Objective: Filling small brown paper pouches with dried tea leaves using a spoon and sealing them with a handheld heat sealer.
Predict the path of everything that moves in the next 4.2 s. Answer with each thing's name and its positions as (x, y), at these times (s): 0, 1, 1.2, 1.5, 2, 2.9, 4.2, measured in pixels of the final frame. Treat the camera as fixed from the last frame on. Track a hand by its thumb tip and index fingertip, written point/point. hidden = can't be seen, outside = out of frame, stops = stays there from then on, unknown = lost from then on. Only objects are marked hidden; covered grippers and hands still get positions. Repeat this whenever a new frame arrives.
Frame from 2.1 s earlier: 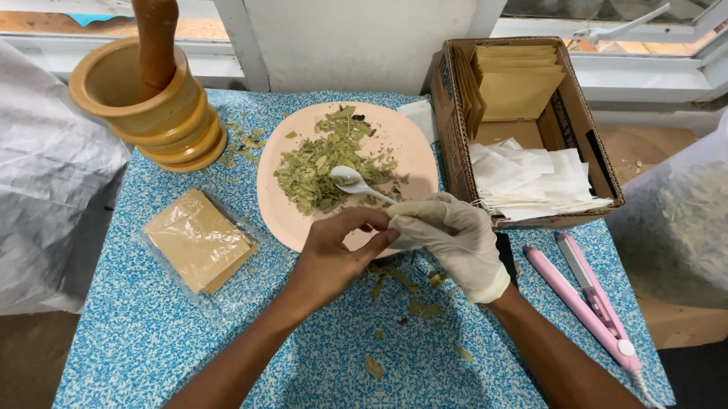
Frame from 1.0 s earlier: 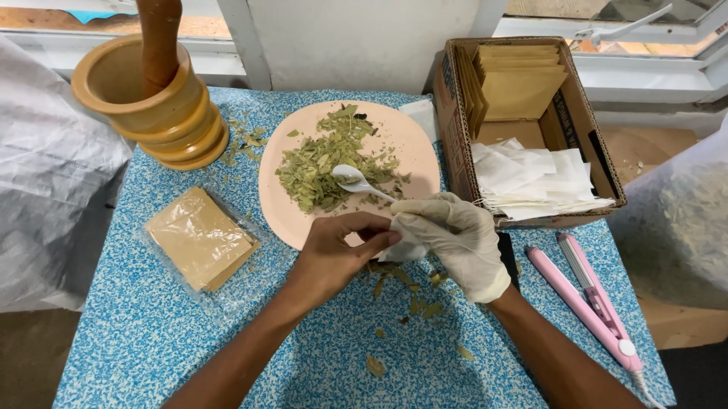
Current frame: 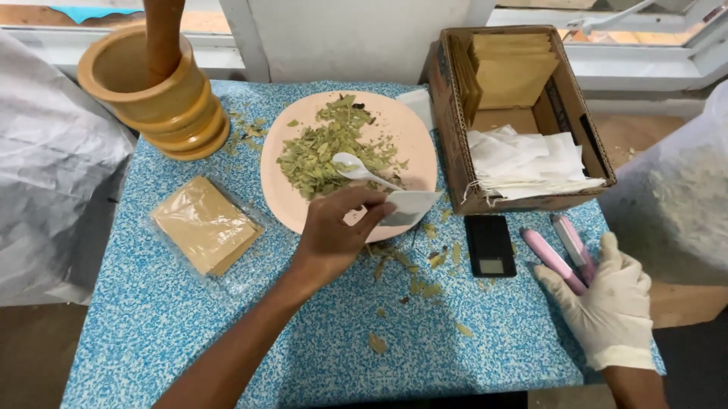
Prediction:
white filled tea bag: (407, 208) (386, 189) (384, 192) (382, 203) (383, 208) (394, 220) (387, 239)
pink handheld heat sealer: (574, 268) (478, 183) (464, 158) (438, 190) (437, 211) (429, 218) (424, 221)
left hand: (388, 207)/(389, 195) (373, 193)/(373, 184) (368, 194)/(368, 184) (372, 207)/(373, 196) (368, 212)/(368, 205) (374, 227)/(382, 217) (378, 233)/(384, 225)
right hand: (537, 272)/(599, 243) (452, 203)/(456, 156) (449, 161)/(446, 123) (416, 216)/(430, 146) (399, 236)/(424, 171) (402, 246)/(418, 183) (404, 239)/(399, 200)

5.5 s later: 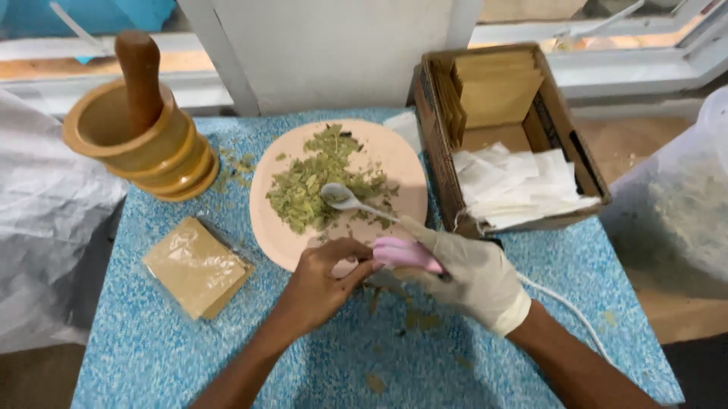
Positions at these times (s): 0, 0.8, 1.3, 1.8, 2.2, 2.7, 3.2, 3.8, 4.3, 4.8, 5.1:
right hand: (399, 274)/(405, 222) (404, 274)/(407, 239) (402, 274)/(409, 242) (402, 274)/(407, 239) (399, 274)/(405, 239) (403, 273)/(406, 238) (401, 273)/(404, 238) (401, 272)/(409, 237) (400, 269)/(401, 233) (398, 269)/(411, 235) (400, 271)/(410, 234)

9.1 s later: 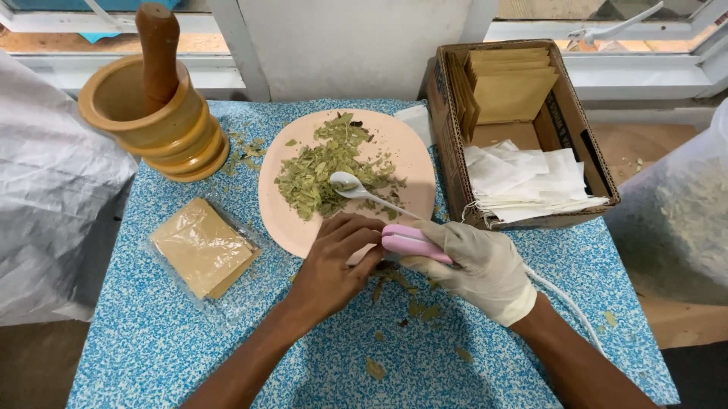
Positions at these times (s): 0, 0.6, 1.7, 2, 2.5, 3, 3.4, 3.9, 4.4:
white filled tea bag: (392, 258) (400, 241) (395, 235) (398, 236) (392, 224) (389, 230) (380, 227) (276, 183) (267, 180)
pink handheld heat sealer: (424, 244) (439, 248) (586, 288) stops
left hand: (382, 246)/(381, 249) (378, 239)/(383, 239) (379, 243)/(379, 228) (380, 242)/(381, 233) (377, 233)/(369, 226) (392, 260)/(388, 245) (379, 244)/(376, 239) (274, 174)/(276, 184) (268, 174)/(271, 183)
right hand: (410, 262)/(418, 225) (407, 271)/(438, 199) (535, 294)/(560, 243) (403, 257)/(408, 198) (371, 224)/(372, 219) (363, 238)/(366, 227) (367, 245)/(371, 228) (279, 262)/(276, 255) (229, 249)/(227, 241)

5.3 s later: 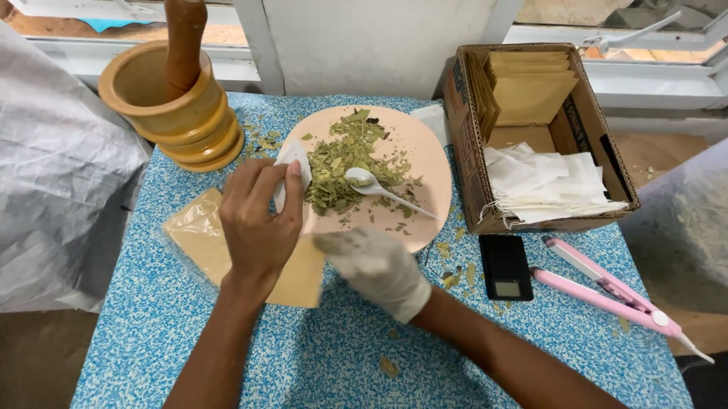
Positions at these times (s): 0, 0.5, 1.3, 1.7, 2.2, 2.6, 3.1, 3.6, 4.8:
white filled tea bag: (291, 170) (348, 194) (362, 212) (359, 203) (356, 190) (354, 179) (393, 205) (398, 216) (398, 225)
brown paper pouch: (296, 274) (428, 208) (415, 231) (394, 202) (388, 189) (455, 208) (393, 280) (398, 265) (392, 273)
left hand: (290, 164)/(291, 172) (348, 198)/(344, 207) (366, 214)/(360, 226) (409, 224)/(387, 231) (405, 225)/(387, 239) (370, 205)/(359, 194) (406, 245)/(393, 221) (397, 234)/(393, 235) (398, 241)/(396, 243)
right hand: (328, 251)/(322, 235) (456, 191)/(447, 173) (459, 210)/(455, 204) (417, 235)/(417, 226) (381, 249)/(399, 207) (458, 209)/(447, 199) (400, 241)/(391, 223) (408, 226)/(402, 218) (425, 228)/(408, 231)

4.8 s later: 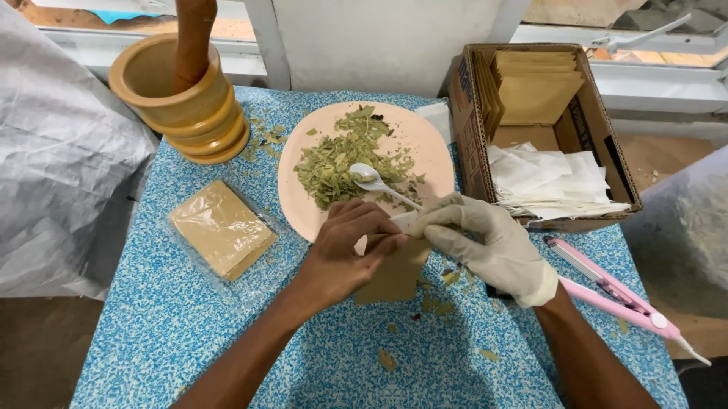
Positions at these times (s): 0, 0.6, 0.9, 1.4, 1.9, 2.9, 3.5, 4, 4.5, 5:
white filled tea bag: (402, 223) (408, 225) (368, 196) hidden hidden (372, 250) (344, 174) (361, 230) stops
brown paper pouch: (394, 270) (395, 278) (441, 231) (380, 199) (374, 196) (376, 206) (413, 190) (415, 205) (408, 210) (415, 200)
left hand: (401, 239)/(399, 241) (405, 241)/(403, 242) (375, 208)/(377, 206) (402, 223)/(387, 219) (396, 219)/(387, 233) (397, 237)/(389, 244) (364, 198)/(356, 191) (357, 194)/(368, 204) (356, 191)/(363, 201) (368, 204)/(362, 208)
right hand: (427, 226)/(411, 229) (411, 259)/(406, 249) (477, 218)/(480, 223) (406, 226)/(413, 228) (398, 227)/(404, 214) (405, 220)/(396, 206) (450, 212)/(449, 199) (452, 223)/(448, 203) (444, 240)/(423, 225) (448, 228)/(427, 217)

